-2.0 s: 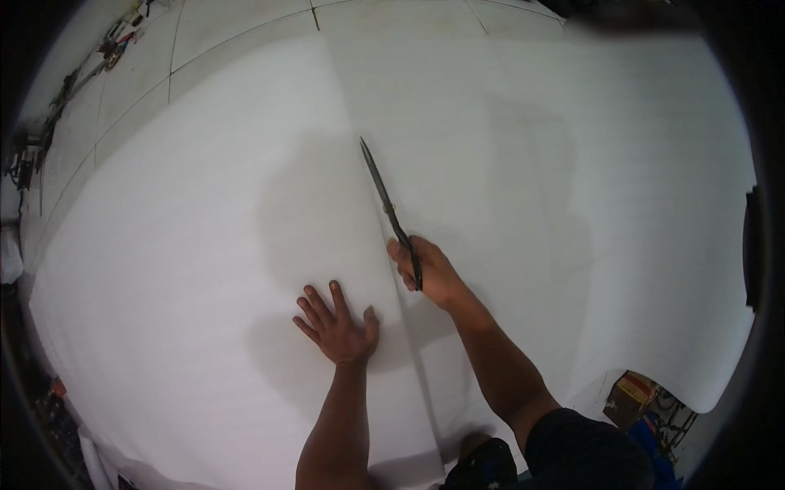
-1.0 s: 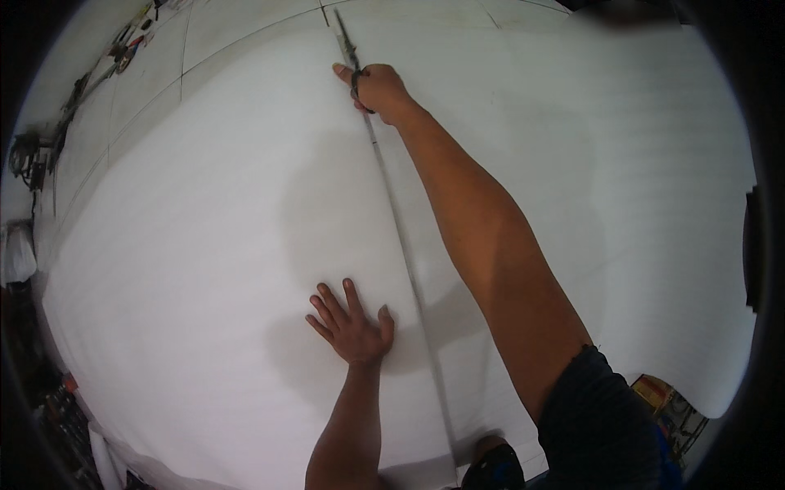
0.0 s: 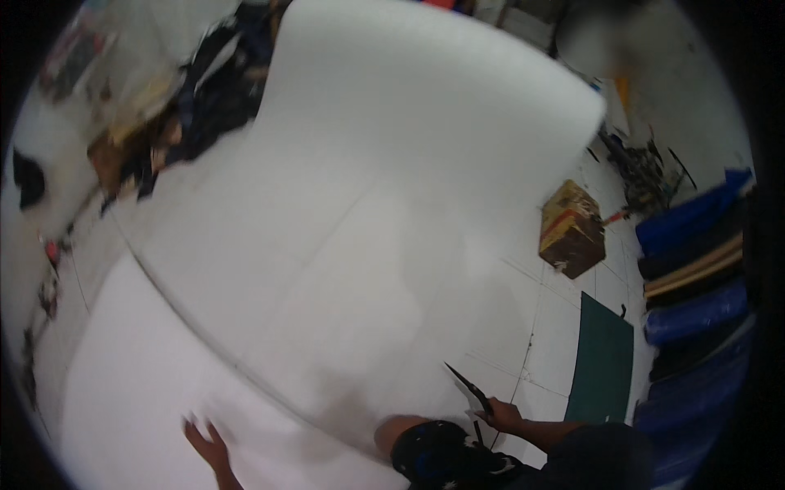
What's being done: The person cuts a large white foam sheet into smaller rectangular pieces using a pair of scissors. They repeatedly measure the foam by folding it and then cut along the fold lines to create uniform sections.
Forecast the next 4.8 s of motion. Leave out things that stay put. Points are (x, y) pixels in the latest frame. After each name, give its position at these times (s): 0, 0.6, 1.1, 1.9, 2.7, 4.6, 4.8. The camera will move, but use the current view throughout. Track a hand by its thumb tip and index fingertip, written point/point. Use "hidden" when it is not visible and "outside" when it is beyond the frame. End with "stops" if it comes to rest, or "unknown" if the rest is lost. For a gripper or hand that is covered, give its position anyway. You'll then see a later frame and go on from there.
large black scissors: (473, 391) (497, 427) (489, 443) stops
long white foam sheet: (374, 208) (374, 208) (374, 208) (403, 133) (328, 114) hidden hidden
left hand: (206, 425)/(188, 419) outside outside outside unknown
right hand: (476, 415)/(488, 407) (501, 431)/(502, 423) (452, 422)/(429, 414) (497, 169)/(484, 184) unknown

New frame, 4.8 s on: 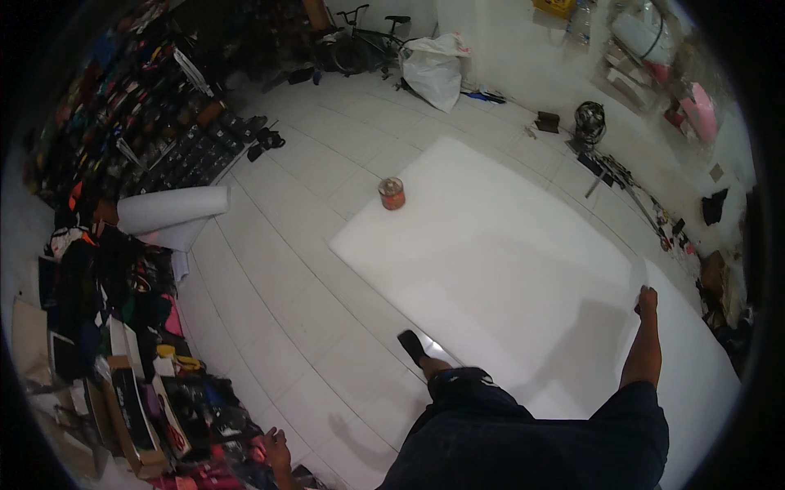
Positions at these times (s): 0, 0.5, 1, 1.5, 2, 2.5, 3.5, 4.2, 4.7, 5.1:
long white foam sheet: (691, 374) (634, 331) (551, 229) (499, 181) (479, 172) (442, 185) (433, 201) (442, 224) (427, 220) (427, 219)
red concrete-filled can: (391, 194) (391, 194) (391, 194) (391, 194) (391, 194) (391, 194) (391, 194) (390, 196) (376, 185) (367, 184)
left hand: (282, 433)/(279, 432) (278, 343)/(277, 349) (216, 155)/(214, 155) (302, 134)/(305, 135) (359, 104)/(363, 106) (378, 138)/(379, 142) (429, 153)/(434, 149) (417, 182)/(423, 184) stops
right hand: (642, 288)/(641, 293) (560, 233)/(564, 239) (457, 184)/(464, 192) (382, 157)/(387, 161) (352, 160)/(357, 164) (347, 194)/(352, 199) (352, 227)/(350, 231) (393, 190)/(392, 200) (376, 179)/(373, 183) (366, 176)/(367, 182)

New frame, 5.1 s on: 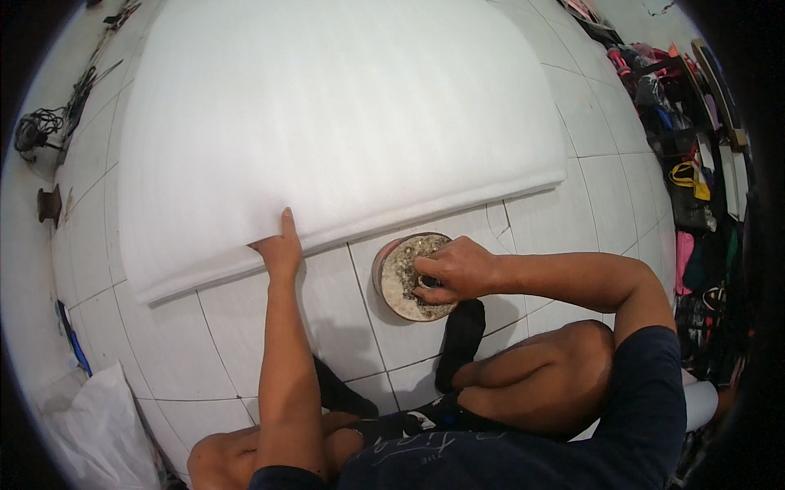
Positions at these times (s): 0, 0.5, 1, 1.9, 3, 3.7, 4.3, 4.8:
long white foam sheet: (331, 98) (339, 87) (354, 72) (338, 109) outside stops
red concrete-filled can: (417, 277) (396, 273) (405, 274) (405, 274) (412, 276) (441, 201) stops
left hand: (286, 212)/(266, 207) (280, 226)/(267, 225) (277, 225)/(267, 227) (330, 243)/(310, 198) (330, 244)/(320, 208) (369, 271)/(353, 234) (439, 428)/(402, 404) unknown
right hand: (419, 292)/(426, 269) (400, 299)/(398, 265) (556, 159)/(567, 164) (542, 157)/(556, 161) (402, 296)/(408, 276) (440, 203)/(460, 195) (586, 322)/(584, 276) (642, 452)/(631, 457)

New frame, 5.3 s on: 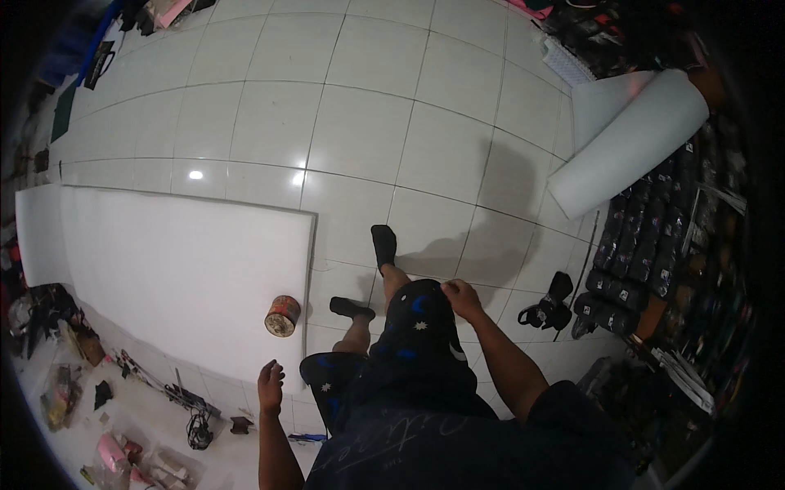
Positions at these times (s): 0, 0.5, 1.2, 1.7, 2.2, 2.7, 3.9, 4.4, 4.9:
long white foam sheet: (166, 269) (166, 269) (233, 257) (241, 267) (246, 270) (250, 270) (215, 271) stops
left hand: (276, 365)/(276, 360) (286, 361)/(285, 361) (278, 327)/(274, 332) (275, 324)/(273, 329) (275, 324)/(275, 330) (275, 325)/(275, 331) (310, 272)/(289, 266) (310, 277)/(289, 271) (302, 262)/(289, 258)
right hand: (442, 286)/(447, 287) (346, 260)/(354, 242) (282, 219)/(294, 203) (285, 214)/(298, 194) (287, 216)/(298, 193) (289, 212)/(300, 193) (295, 181)/(303, 171) (308, 180)/(311, 170) (330, 199)/(338, 191)

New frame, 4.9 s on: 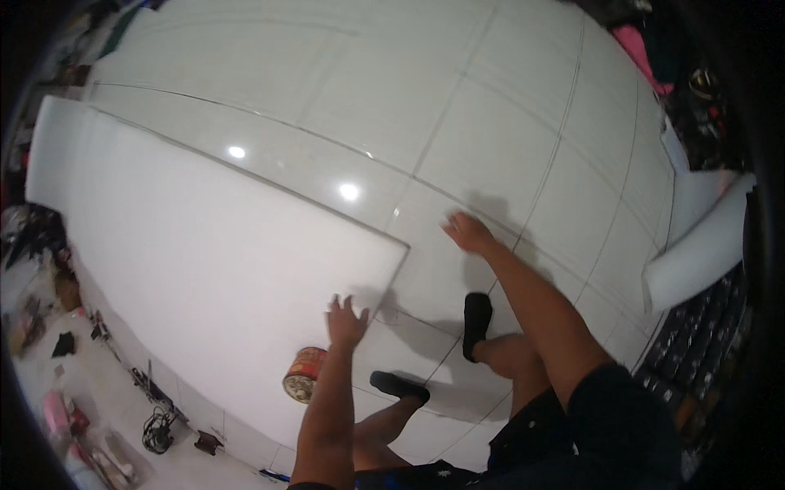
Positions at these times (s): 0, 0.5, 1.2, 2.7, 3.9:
left hand: (371, 310)/(350, 295) (334, 433)/(317, 414) (174, 14)/(177, 40) (127, 36)/(134, 44) (95, 53)/(101, 51)
right hand: (447, 230)/(455, 222) (595, 326)/(598, 327) (619, 141)/(614, 149) outside (92, 18)/(95, 16)

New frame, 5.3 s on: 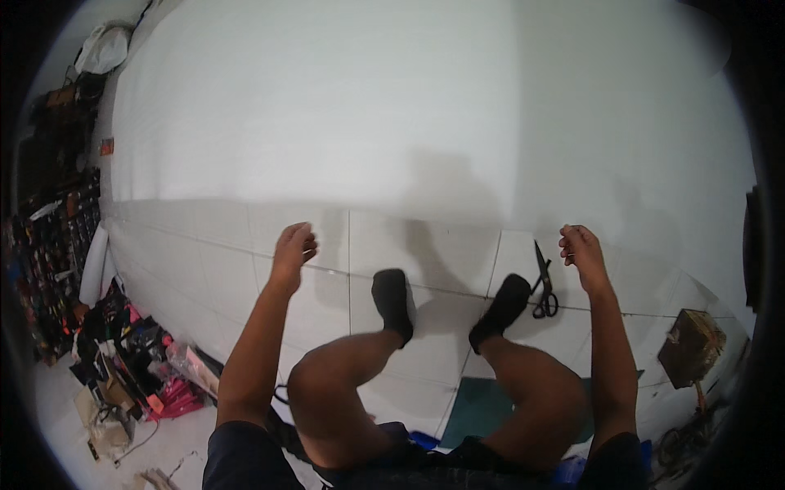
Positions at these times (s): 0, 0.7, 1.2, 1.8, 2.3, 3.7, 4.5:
long white foam sheet: (392, 110) (330, 96) (320, 91) (321, 96) (466, 94) (342, 72) (342, 72)
left hand: (307, 230)/(311, 229) (288, 198)/(295, 207) (291, 180)/(293, 196) (303, 175)/(293, 198) (294, 171)/(305, 175) (402, 210)/(397, 168) (482, 90)/(458, 55)
right hand: (568, 224)/(561, 236) (590, 194)/(582, 190) (611, 196)/(600, 183) (580, 206)/(571, 203) (564, 204)/(562, 208) (460, 187)/(457, 151) (521, 110)/(540, 82)

